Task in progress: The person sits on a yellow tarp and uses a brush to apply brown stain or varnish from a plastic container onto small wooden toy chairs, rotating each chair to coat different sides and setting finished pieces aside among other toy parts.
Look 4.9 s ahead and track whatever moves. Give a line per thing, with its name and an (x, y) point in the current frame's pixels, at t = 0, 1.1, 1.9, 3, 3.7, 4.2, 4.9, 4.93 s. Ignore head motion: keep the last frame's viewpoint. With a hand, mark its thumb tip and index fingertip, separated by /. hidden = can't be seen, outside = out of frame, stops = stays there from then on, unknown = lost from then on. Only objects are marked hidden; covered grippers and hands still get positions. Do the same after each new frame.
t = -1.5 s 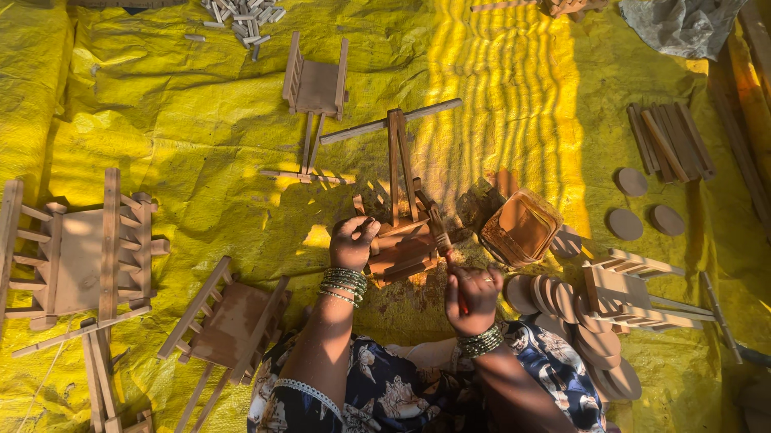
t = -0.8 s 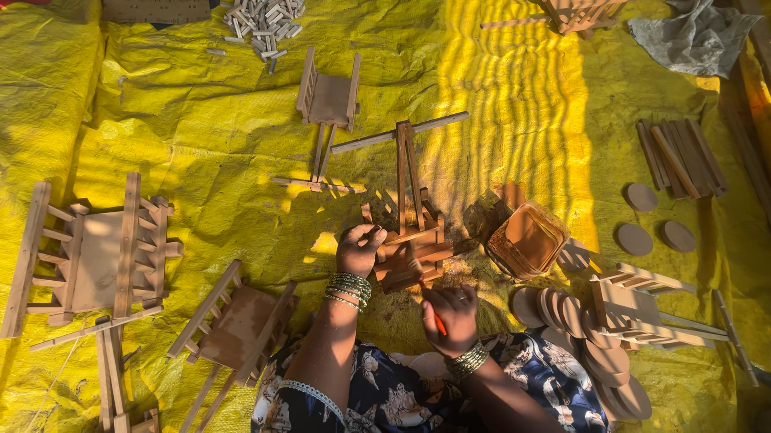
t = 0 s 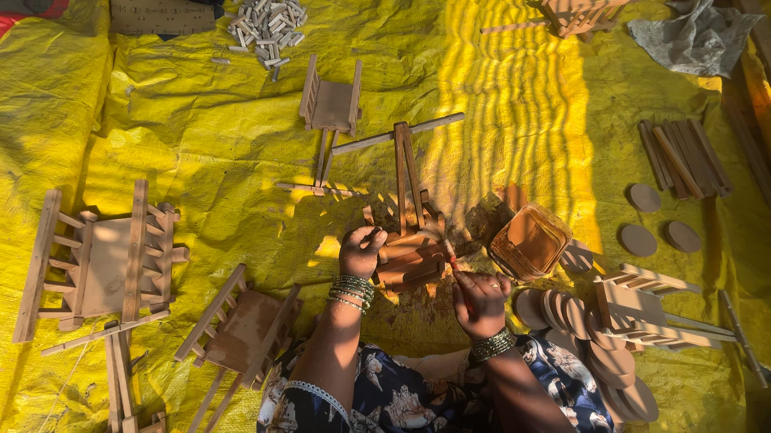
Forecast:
red-handled paintbrush: (451, 255) (404, 297) (457, 258) (439, 267) (603, 327) (631, 370) (529, 347) (527, 344)
left hand: (383, 233)/(379, 231) (386, 235)/(379, 232) (386, 231)/(381, 229) (386, 228)/(381, 229) (402, 239)/(398, 234) (407, 245)/(400, 239) (396, 239)/(381, 223) (396, 240)/(377, 224)
right hand: (456, 288)/(455, 272) (417, 317)/(414, 312) (464, 284)/(461, 276) (447, 291)/(444, 279) (639, 346)/(622, 333) (675, 397)/(659, 384) (557, 356)/(544, 346) (554, 353)/(541, 345)

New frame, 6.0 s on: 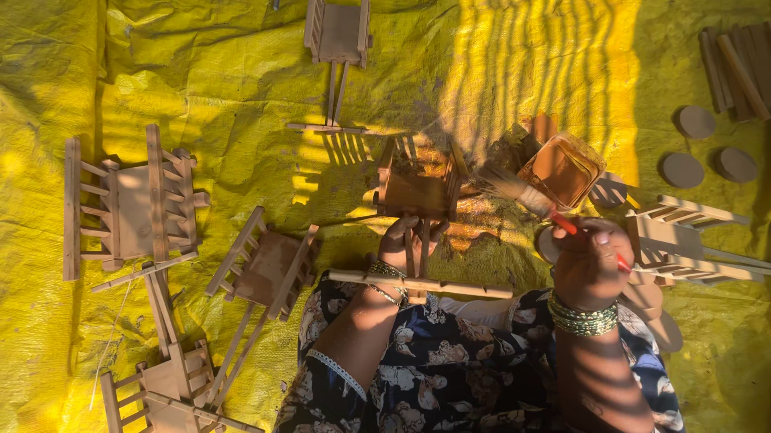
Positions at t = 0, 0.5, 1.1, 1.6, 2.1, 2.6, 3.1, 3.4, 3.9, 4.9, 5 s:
stained wooden toy cart: (417, 195) (328, 142) (342, 153) (345, 155) (333, 153) (341, 144) (339, 146) (321, 146) (313, 139) (347, 136) (349, 134)
red-handled paintbrush: (554, 216) (482, 228) (473, 234) (463, 250) (471, 246) (469, 244) (479, 243) (470, 247) (533, 209) (588, 215) (582, 210)
left hand: (407, 222)/(408, 235) (381, 187)/(372, 166) (386, 190)/(375, 171) (384, 190)/(370, 176) (374, 181)/(374, 173) (377, 182)/(371, 172) (378, 181)/(371, 169) (362, 176)/(364, 168) (351, 167)/(356, 159) (366, 176)/(365, 166) (373, 186)/(368, 168)
right hand: (603, 237)/(588, 230) (498, 243)/(490, 235) (478, 245)/(473, 237) (467, 256)/(464, 247) (476, 255)/(470, 245) (476, 250)/(471, 241) (489, 247)/(482, 240) (482, 251)/(481, 247) (534, 212)/(530, 209) (609, 210)/(595, 212) (615, 209)/(600, 209)

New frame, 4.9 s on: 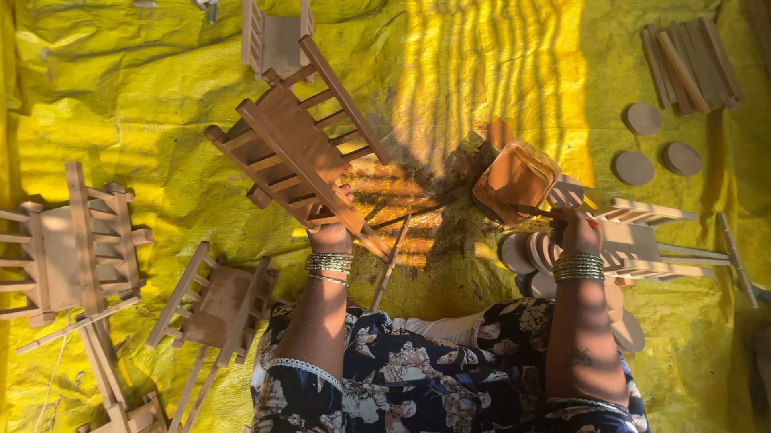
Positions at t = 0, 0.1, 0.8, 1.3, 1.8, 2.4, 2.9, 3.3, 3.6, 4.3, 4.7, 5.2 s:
stained wooden toy cart: (301, 154) (303, 152) (329, 139) (345, 132) (337, 134) (341, 137) (352, 141) (357, 148) (386, 165) (399, 202) (389, 189) (393, 190)
red-handled paintbrush: (552, 214) (545, 209) (416, 243) (401, 237) (417, 263) (410, 251) (447, 281) (438, 286) (445, 257) (426, 247) (419, 231) (414, 280)
left hand: (325, 194)/(324, 183) (333, 204)/(327, 185) (340, 190)/(364, 175) (347, 189)/(375, 171) (347, 178)/(365, 160) (341, 190)/(378, 170) (351, 187)/(383, 176) (350, 185)/(369, 179) (364, 186)/(388, 180) (365, 196)/(392, 207) (338, 206)/(351, 191) (381, 232)/(365, 195)
right hand: (570, 208)/(557, 211) (576, 207)/(562, 207) (417, 241)/(412, 236) (404, 245)/(397, 233) (431, 285)/(421, 265) (421, 266)/(416, 256) (455, 291)/(447, 280) (447, 301)/(434, 283) (467, 271)/(455, 264) (451, 255)/(439, 250) (438, 246)/(430, 238) (424, 296)/(418, 276)

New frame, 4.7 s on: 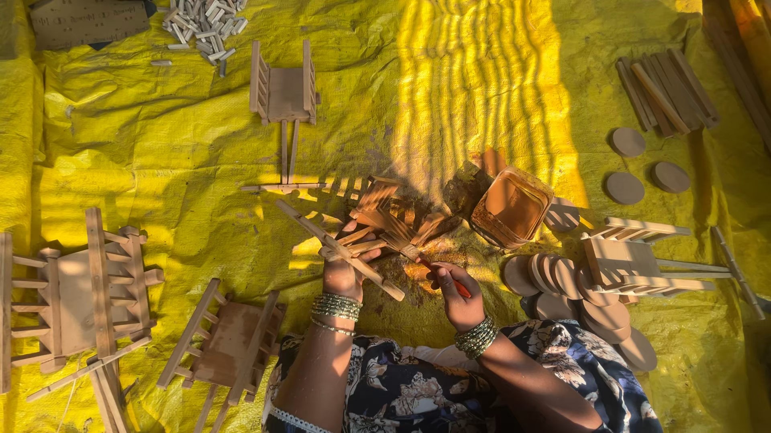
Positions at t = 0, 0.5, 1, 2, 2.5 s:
stained wooden toy cart: (392, 220) (396, 220) (376, 202) (411, 206) (415, 207)
red-handled paintbrush: (423, 260) (421, 309) (429, 270) (418, 284) (422, 285)
left hand: (342, 239)/(354, 224) (385, 262)/(368, 226) (337, 248)/(337, 237) (345, 253)/(353, 234) (360, 258)/(364, 226)
right hand: (442, 274)/(433, 266) (432, 325)/(425, 304) (443, 292)/(438, 275) (442, 297)/(431, 286) (449, 296)/(437, 285)

